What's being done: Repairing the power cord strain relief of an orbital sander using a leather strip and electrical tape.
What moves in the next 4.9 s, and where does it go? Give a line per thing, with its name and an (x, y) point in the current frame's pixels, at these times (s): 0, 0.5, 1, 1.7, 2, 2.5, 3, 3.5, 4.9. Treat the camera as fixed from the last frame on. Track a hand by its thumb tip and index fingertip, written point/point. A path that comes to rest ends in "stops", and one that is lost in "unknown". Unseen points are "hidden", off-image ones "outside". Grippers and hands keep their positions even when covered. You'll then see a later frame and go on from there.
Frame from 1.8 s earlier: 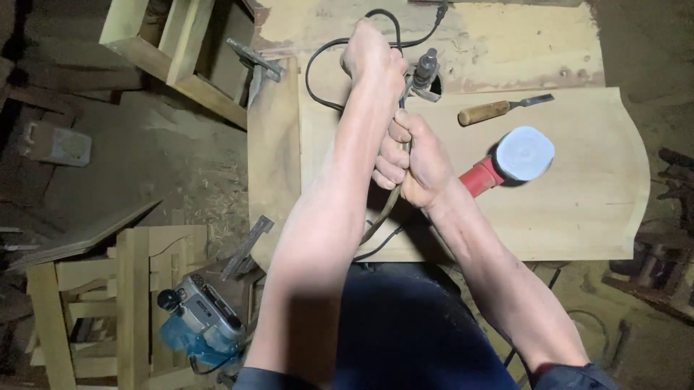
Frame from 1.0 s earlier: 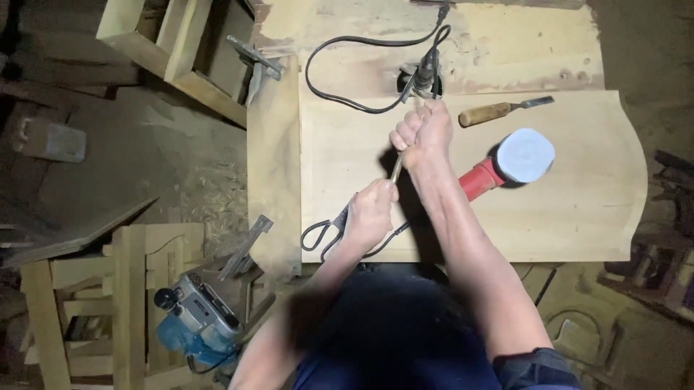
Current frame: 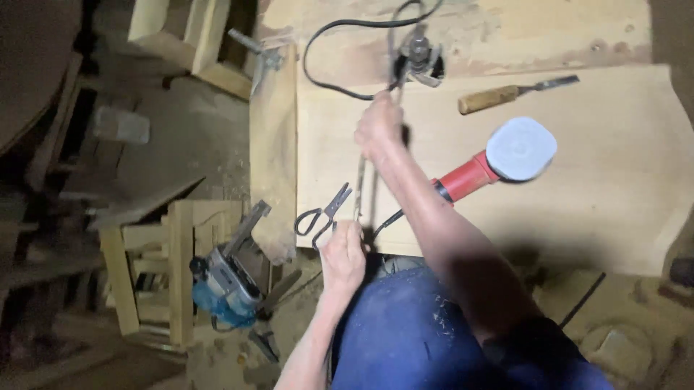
black power cord: (393, 38) (399, 28) (406, 18) (326, 98) (343, 99) (368, 92) (414, 54) (408, 18) (326, 117)
brown cord sleeve: (364, 160) (396, 152) (406, 149) (390, 203) (391, 205) (382, 212) (402, 157) (407, 128) (395, 224)
left hand: (353, 222)/(361, 236) (360, 230)/(373, 239) (381, 234)/(391, 234) (370, 171)/(384, 173) (381, 192)/(393, 186) (390, 210)/(391, 207) (380, 219)/(385, 223) (370, 217)/(379, 215) (355, 221)/(374, 208)
right hand: (378, 92)/(376, 106) (411, 77)/(371, 111) (406, 128)/(399, 158) (380, 201)/(395, 222) (394, 208)/(381, 201) (397, 174)/(392, 194) (416, 114)/(400, 114) (388, 145)/(376, 137) (371, 185)/(354, 199)

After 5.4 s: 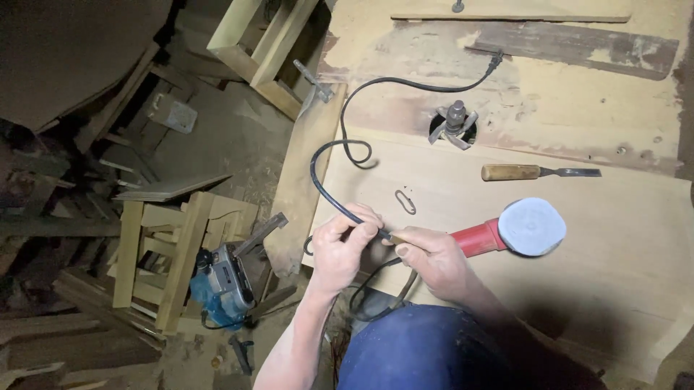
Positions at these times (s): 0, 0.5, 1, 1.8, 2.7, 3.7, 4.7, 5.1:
black power cord: (314, 163) (328, 169) (425, 139) (390, 151) (431, 141) (406, 159) (469, 131) (445, 129)
brown cord sleeve: (413, 271) (416, 281) (470, 245) (453, 266) (467, 257) (449, 280) (435, 224) (423, 201)
black electrical tape roll: (406, 202) (406, 202) (406, 202) (406, 202) (406, 203) (415, 245) (490, 165) (433, 219)
left hand: (376, 223)/(378, 227) (376, 218)/(375, 230) (379, 220)/(381, 216) (415, 214)/(420, 206) (400, 205)/(401, 204) (407, 250)/(410, 247) (378, 268)/(383, 267) (358, 260)/(367, 270)
right hand: (398, 243)/(382, 241) (396, 238)/(385, 235) (471, 201)/(467, 215) (438, 220)/(435, 234) (469, 219)/(468, 204) (422, 260)/(420, 239) (485, 170)/(480, 168) (432, 223)/(437, 218)

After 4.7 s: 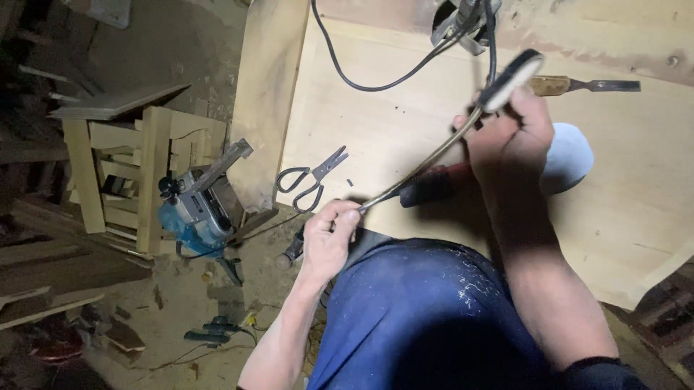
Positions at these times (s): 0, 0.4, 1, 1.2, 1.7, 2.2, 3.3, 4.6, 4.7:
black power cord: (490, 27) (455, 23) (458, 13) (461, 8) (459, 9) outside (464, 56) (412, 42) (411, 45)
brown cord sleeve: (428, 160) (416, 129) (425, 113) (426, 113) (428, 121) (446, 129) (421, 129) (471, 206) (467, 211)
black electrical tape roll: (510, 81) (424, 147) (423, 152) (423, 152) (423, 152) (423, 152) hidden (416, 162) (419, 167)
left hand: (357, 211)/(364, 209) (334, 201)/(345, 212) (356, 203)/(365, 216) (359, 206)/(363, 213) (359, 210)/(369, 218) (357, 206)/(366, 214) (364, 200)/(368, 216) (414, 178)/(407, 162) (416, 185)/(410, 169)
right hand: (502, 89)/(494, 84) (423, 151)/(429, 146) (370, 184)/(373, 190) (372, 181)/(373, 190) (377, 193)/(370, 198) (370, 201)/(364, 195) (377, 165)/(367, 156) (480, 156)/(465, 130) (469, 164)/(462, 123)

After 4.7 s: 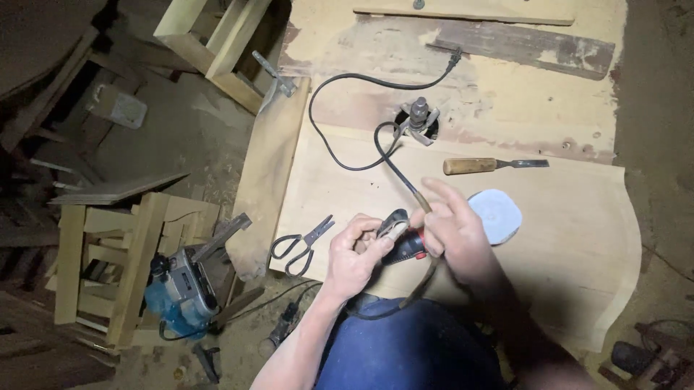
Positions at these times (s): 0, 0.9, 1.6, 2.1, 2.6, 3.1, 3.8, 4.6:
black power cord: (377, 139) (380, 143) (392, 132) (344, 167) (358, 164) (362, 163) (363, 167) (356, 179)
brown cord sleeve: (434, 258) (435, 258) (426, 251) (432, 268) (436, 266) (439, 270) (432, 265) (432, 243)
black electrical tape roll: (393, 225) (390, 231) (389, 248) (405, 200) (418, 201) (420, 206) (410, 223) (411, 202)
left hand: (391, 238)/(385, 226) (389, 252)/(389, 242) (398, 257)/(384, 255) (399, 213)/(394, 213) (412, 228)/(407, 226) (415, 235)/(411, 230) (410, 235)/(411, 239) (405, 212)/(414, 193)
right hand: (429, 220)/(420, 190) (401, 239)/(402, 237) (410, 236)/(411, 239) (427, 231)/(417, 223) (424, 232)/(431, 202) (426, 228)/(423, 213) (427, 210)/(419, 204) (407, 238)/(414, 235)

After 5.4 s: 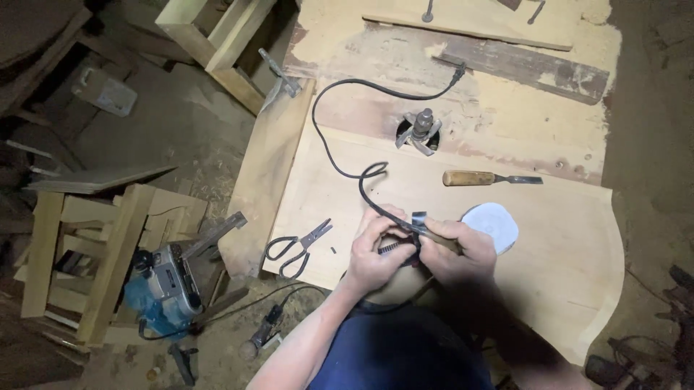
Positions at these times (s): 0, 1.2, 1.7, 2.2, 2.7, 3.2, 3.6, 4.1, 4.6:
black power cord: (361, 186) (354, 195) (346, 178) (348, 196) (372, 198) (355, 209) (352, 183) (341, 181) (324, 168)
brown cord sleeve: (447, 245) (437, 283) (429, 274) (439, 236) (433, 228) (429, 272) (430, 284) (430, 275) (419, 248)
black electrical tape roll: (418, 221) (410, 237) (411, 221) (404, 237) (403, 245) (392, 244) (398, 214) (416, 211) (405, 218)
left hand: (416, 247)/(404, 217) (404, 266)/(420, 244) (411, 203)/(401, 202) (412, 227)/(406, 216) (408, 248)/(404, 241) (393, 254)/(390, 235) (393, 210)/(399, 202) (409, 214)/(403, 189) (408, 199)/(406, 147)
right hand: (420, 232)/(427, 224) (426, 233)/(416, 229) (412, 245)/(408, 242) (417, 223)/(413, 216) (417, 215)/(414, 211) (406, 215)/(398, 212) (404, 231)/(408, 229) (417, 225)/(426, 235) (403, 235)/(415, 241)

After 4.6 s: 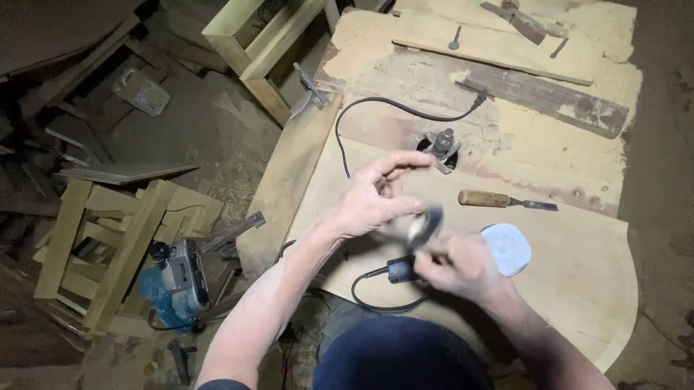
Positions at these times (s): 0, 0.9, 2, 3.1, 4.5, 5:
black power cord: (349, 175) (354, 198) (355, 224) (346, 199) (381, 186) (362, 196)
brown cord sleeve: (434, 260) (431, 271) (442, 273) (437, 256) (473, 262) (467, 275)
black electrical tape roll: (424, 229) (416, 235) (425, 246) (417, 212) (436, 220) (408, 213)
left hand: (428, 210)/(430, 162) (419, 232)/(430, 224) (427, 259)/(424, 257) (429, 194)/(423, 213) (447, 231)/(439, 220) (408, 231)/(420, 213)
right hand: (419, 246)/(430, 253) (406, 263)/(418, 263) (435, 213)/(427, 208) (413, 247)/(421, 238) (465, 205)/(467, 194) (451, 227)/(442, 222)

